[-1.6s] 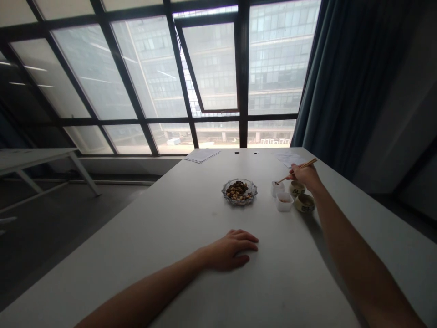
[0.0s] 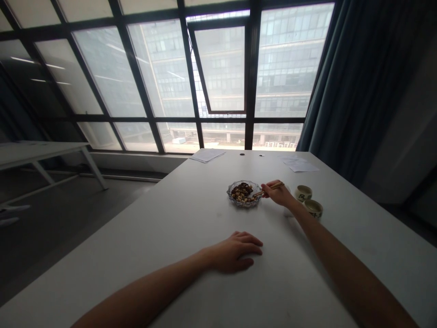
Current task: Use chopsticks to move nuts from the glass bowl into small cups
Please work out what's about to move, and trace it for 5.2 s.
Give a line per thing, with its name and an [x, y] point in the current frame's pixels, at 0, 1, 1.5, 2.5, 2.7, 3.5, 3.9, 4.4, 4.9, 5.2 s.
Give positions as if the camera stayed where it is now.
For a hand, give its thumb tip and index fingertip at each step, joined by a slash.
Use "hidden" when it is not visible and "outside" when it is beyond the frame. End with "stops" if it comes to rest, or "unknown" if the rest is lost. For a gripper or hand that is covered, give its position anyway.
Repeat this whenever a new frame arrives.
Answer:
wooden chopsticks: [268, 189] [308, 170] [270, 189] [288, 175] [333, 165] [326, 182] [325, 182] [318, 183] [320, 182] [322, 177]
small dark nut: hidden hidden hidden [262, 180] [294, 174] hidden hidden hidden hidden hidden
right hand: [259, 187]/[262, 193] [292, 163]/[292, 170] [260, 186]/[262, 192] [278, 167]/[279, 173] [318, 159]/[319, 164] [311, 184]/[316, 183] [309, 184]/[313, 183] [303, 185]/[309, 184] [307, 184]/[312, 183] [308, 176]/[312, 176]

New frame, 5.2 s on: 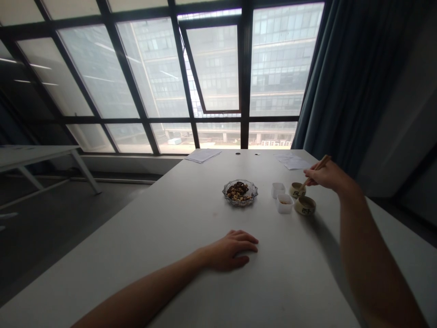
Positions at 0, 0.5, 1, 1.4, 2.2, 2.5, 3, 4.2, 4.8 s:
wooden chopsticks: [314, 173] [265, 183] [261, 188] [262, 187] [295, 173] [297, 170] [265, 181] [262, 188] [284, 169]
right hand: [300, 173]/[304, 173] [256, 177]/[260, 185] [253, 181]/[257, 191] [255, 179]/[258, 188] [287, 169]/[290, 171] [288, 164]/[289, 169] [256, 177]/[259, 184] [252, 182]/[256, 190] [276, 163]/[277, 168]

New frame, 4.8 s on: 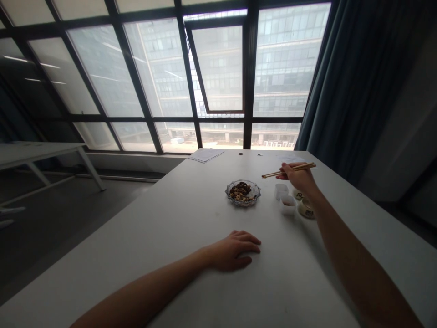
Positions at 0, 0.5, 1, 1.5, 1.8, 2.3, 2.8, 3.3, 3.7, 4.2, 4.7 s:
wooden chopsticks: [289, 170] [307, 176] [298, 171] [265, 184] [261, 188] [266, 182] [303, 169] [300, 175] [299, 175] [278, 176] [263, 189]
small brown nut: [263, 177] [287, 197] hidden hidden hidden hidden hidden hidden hidden hidden hidden
small dark nut: hidden hidden hidden hidden hidden [249, 187] [277, 178] [282, 189] hidden hidden hidden
right hand: [280, 164]/[281, 169] [294, 174]/[299, 176] [286, 166]/[289, 170] [255, 180]/[258, 186] [252, 184]/[254, 190] [256, 177]/[260, 184] [293, 164]/[297, 168] [292, 172]/[294, 175] [290, 172]/[293, 175] [267, 172]/[269, 178] [256, 185]/[258, 192]

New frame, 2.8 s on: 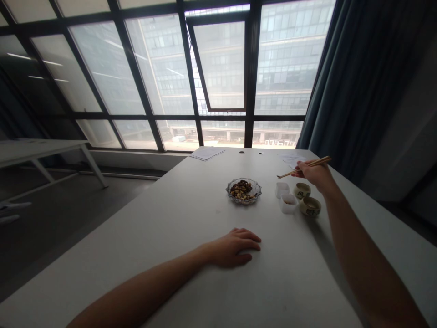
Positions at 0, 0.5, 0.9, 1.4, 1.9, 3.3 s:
wooden chopsticks: [305, 168] [301, 174] [301, 174] [279, 174] [263, 187] [264, 188]
small dark nut: [279, 177] [283, 187] hidden hidden hidden hidden
right hand: [295, 163]/[298, 167] [293, 171]/[296, 174] [292, 170]/[294, 173] [268, 170]/[270, 176] [257, 183]/[259, 190] [257, 182]/[259, 190]

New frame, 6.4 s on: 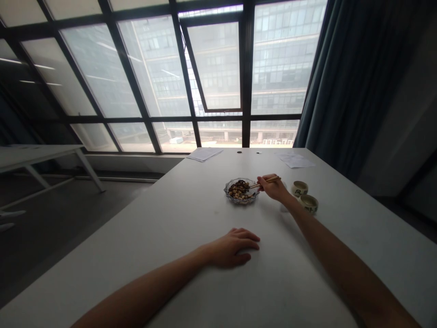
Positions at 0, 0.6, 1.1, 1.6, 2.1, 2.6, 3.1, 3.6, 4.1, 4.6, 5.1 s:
wooden chopsticks: [264, 182] [261, 188] [261, 187] [275, 176] [302, 172] [335, 168] [272, 178] [264, 187] stops
right hand: [255, 176]/[258, 185] [253, 181]/[256, 190] [254, 180]/[256, 189] [267, 167]/[268, 175] unknown

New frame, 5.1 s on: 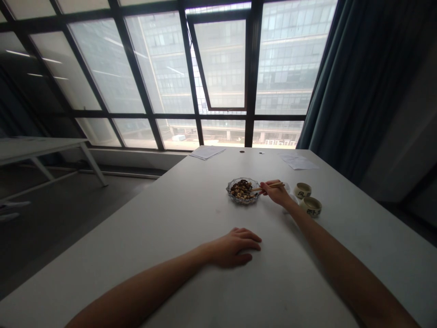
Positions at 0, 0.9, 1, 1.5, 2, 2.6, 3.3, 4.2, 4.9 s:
wooden chopsticks: [268, 188] [269, 186] [269, 186] [269, 187] [270, 186] [315, 164] [339, 174] [264, 185] [260, 188]
small dark nut: hidden hidden hidden hidden [250, 191] [276, 170] hidden hidden hidden
right hand: [258, 182]/[260, 189] [260, 182]/[262, 188] [260, 182]/[262, 189] [261, 183]/[261, 188] [263, 180]/[263, 186] [306, 158]/[304, 162] [325, 169]/[327, 172] [254, 181]/[254, 188] [252, 185]/[252, 191]

